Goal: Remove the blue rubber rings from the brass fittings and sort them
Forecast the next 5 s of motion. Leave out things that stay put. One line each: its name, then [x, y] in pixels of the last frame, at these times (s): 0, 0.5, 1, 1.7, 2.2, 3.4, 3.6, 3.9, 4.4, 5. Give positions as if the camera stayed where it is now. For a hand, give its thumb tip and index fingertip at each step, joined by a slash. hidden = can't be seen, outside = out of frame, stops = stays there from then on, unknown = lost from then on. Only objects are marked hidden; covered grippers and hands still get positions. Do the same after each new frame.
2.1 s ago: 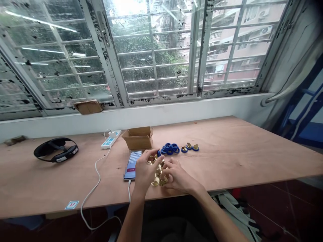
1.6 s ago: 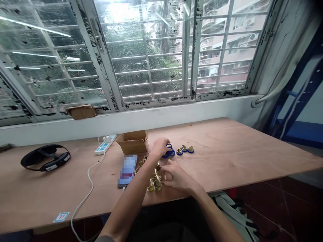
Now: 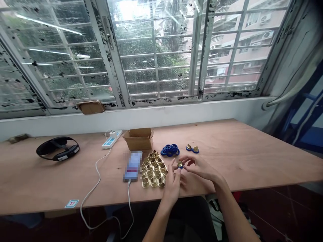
blue rubber ring: [181, 167] [177, 167] [177, 170] [177, 169] [177, 169] [175, 171] [175, 170] [174, 169] [177, 172] [175, 168]
left hand: [180, 168]/[176, 159] [179, 168]/[181, 164] [181, 172]/[182, 170] [178, 170]/[183, 170] [178, 170]/[184, 169] [177, 173]/[183, 174] [176, 172]/[182, 171] [177, 171]/[182, 168] [176, 170]/[179, 165] [178, 170]/[176, 166]
right hand: [184, 165]/[179, 160] [179, 167]/[180, 169] [182, 174]/[180, 178] [181, 174]/[180, 178] [180, 176]/[180, 179] [181, 177]/[181, 180] [183, 177]/[181, 178] [181, 176]/[179, 180] [181, 176]/[180, 179] [180, 174]/[179, 176]

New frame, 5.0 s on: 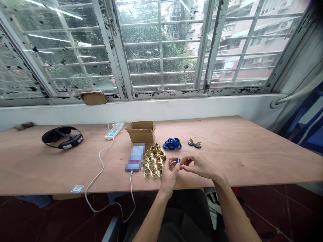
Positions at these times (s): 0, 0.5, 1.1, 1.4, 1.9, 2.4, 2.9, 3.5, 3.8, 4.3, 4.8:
blue rubber ring: [177, 161] [183, 166] [180, 165] [179, 166] [177, 165] [174, 167] [169, 164] [145, 152] [147, 152] [146, 151] [149, 150]
brass fitting: [179, 161] [181, 166] [179, 165] [178, 167] [175, 166] [174, 167] [175, 160] [178, 149] [171, 149] [168, 151] [168, 151]
left hand: [180, 163]/[178, 159] [185, 169]/[185, 163] [183, 167]/[181, 161] [184, 167]/[180, 162] [183, 168]/[176, 160] [184, 171]/[174, 163] [177, 166]/[170, 159] [151, 155]/[145, 146] [151, 155]/[147, 148] [151, 154]/[147, 148] [154, 153]/[149, 147]
right hand: [182, 167]/[181, 169] [184, 169]/[186, 171] [181, 167]/[184, 167] [182, 168]/[185, 167] [180, 167]/[185, 168] [179, 169]/[184, 169] [179, 160]/[184, 161] [176, 151]/[178, 149] [169, 152]/[172, 151] [169, 153]/[168, 148] [169, 154]/[167, 150]

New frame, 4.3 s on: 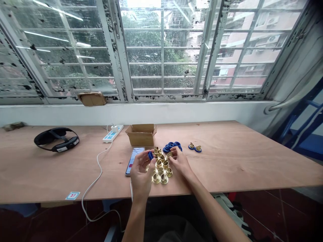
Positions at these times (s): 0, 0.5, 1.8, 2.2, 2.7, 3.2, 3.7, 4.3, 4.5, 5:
blue rubber ring: [151, 155] [153, 154] [171, 142] stops
blue rubber ring: [198, 151] [198, 151] [198, 151] [197, 151] [182, 153] [177, 161] [177, 163] [181, 166] stops
brass fitting: [198, 148] [198, 148] [198, 148] [198, 149] [185, 153] [177, 159] [180, 163] [183, 166] stops
left hand: [155, 158]/[150, 152] [158, 157]/[152, 151] [172, 146]/[174, 139] [174, 145]/[173, 136] [178, 157]/[179, 156] [173, 158]/[177, 154] unknown
right hand: [170, 157]/[170, 152] [170, 158]/[168, 154] [196, 150]/[196, 143] [197, 152]/[197, 149] [182, 159]/[182, 149] [177, 162]/[176, 161] [181, 166]/[178, 163] [185, 169]/[184, 177] [183, 170]/[183, 176] [187, 172]/[188, 178]

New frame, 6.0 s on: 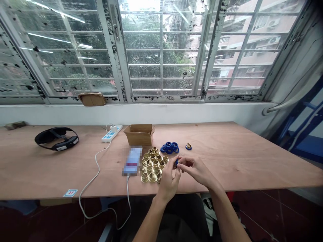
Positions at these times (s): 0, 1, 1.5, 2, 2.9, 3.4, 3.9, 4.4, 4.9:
blue rubber ring: [176, 163] [167, 160] [154, 156] [153, 156] [171, 140] [174, 143] stops
brass fitting: [178, 163] [167, 158] [172, 157] [168, 161] [170, 163] [168, 161] [166, 159] stops
blue rubber ring: [189, 148] [189, 148] [189, 148] [189, 148] [189, 148] [189, 148] [187, 154] [177, 157] [174, 159]
brass fitting: [189, 146] [189, 146] [189, 146] [189, 146] [189, 146] [189, 146] [188, 151] [179, 158] [173, 160]
left hand: [179, 167]/[180, 155] [167, 164]/[167, 153] [157, 160]/[154, 150] [156, 159]/[153, 151] [173, 143]/[174, 137] [175, 144]/[175, 137] [185, 165]/[185, 165] [179, 160]/[181, 161] [177, 160]/[178, 154]
right hand: [177, 165]/[179, 170] [170, 161]/[172, 165] [170, 159]/[172, 150] [168, 162]/[171, 162] [171, 167]/[169, 163] [190, 156]/[191, 146] [188, 154]/[186, 150] [179, 157]/[179, 158] [176, 158]/[173, 161]

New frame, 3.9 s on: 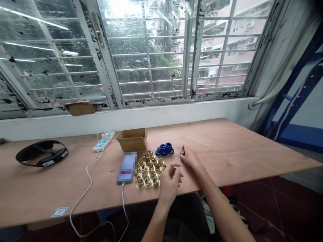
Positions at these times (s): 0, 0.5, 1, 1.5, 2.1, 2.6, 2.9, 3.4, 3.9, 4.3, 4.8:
blue rubber ring: [182, 155] [172, 160] [168, 162] [169, 166] [169, 168] [169, 168] [169, 166] [169, 164] [167, 169] [167, 173] [165, 173]
brass fitting: [183, 152] [173, 160] [167, 164] [169, 166] [170, 167] [170, 168] [168, 167] [167, 165] [166, 170] [168, 172] [167, 172]
left hand: [179, 167]/[180, 167] [173, 163]/[176, 163] [171, 163]/[172, 157] [172, 168]/[173, 158] [172, 173]/[175, 163] [172, 177]/[175, 162] [172, 170]/[174, 159] [170, 170]/[169, 159] [169, 174]/[167, 165] [173, 177]/[167, 169] [171, 176]/[166, 169]
right hand: [183, 155]/[181, 151] [173, 159]/[174, 160] [170, 162]/[167, 165] [170, 165]/[169, 170] [169, 166]/[170, 174] [169, 173]/[173, 177] [170, 169]/[173, 173] [170, 169]/[173, 170] [167, 172]/[173, 174] [166, 176]/[175, 176] [167, 177]/[175, 174]

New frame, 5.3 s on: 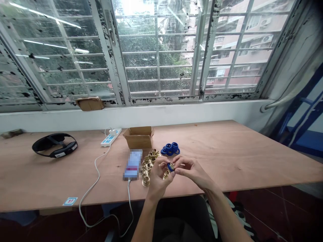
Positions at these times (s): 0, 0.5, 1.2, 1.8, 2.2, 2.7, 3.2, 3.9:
blue rubber ring: [170, 167] [174, 168] [171, 167] [169, 166] [158, 162] [146, 159] [147, 159] [169, 142]
brass fitting: [172, 166] [173, 168] [172, 164] [171, 166] [169, 163] [177, 158] [172, 161] [174, 160]
left hand: [175, 171]/[169, 163] [176, 172]/[175, 165] [171, 170]/[170, 163] [168, 168]/[170, 159] [161, 165]/[159, 155] [149, 161]/[147, 154] [152, 160]/[147, 155] [172, 145]/[171, 139]
right hand: [176, 171]/[176, 171] [175, 166]/[173, 167] [172, 164]/[175, 168] [172, 164]/[175, 168] [171, 165]/[176, 165] [177, 158]/[178, 154] [174, 163]/[170, 158] [176, 161]/[175, 155]

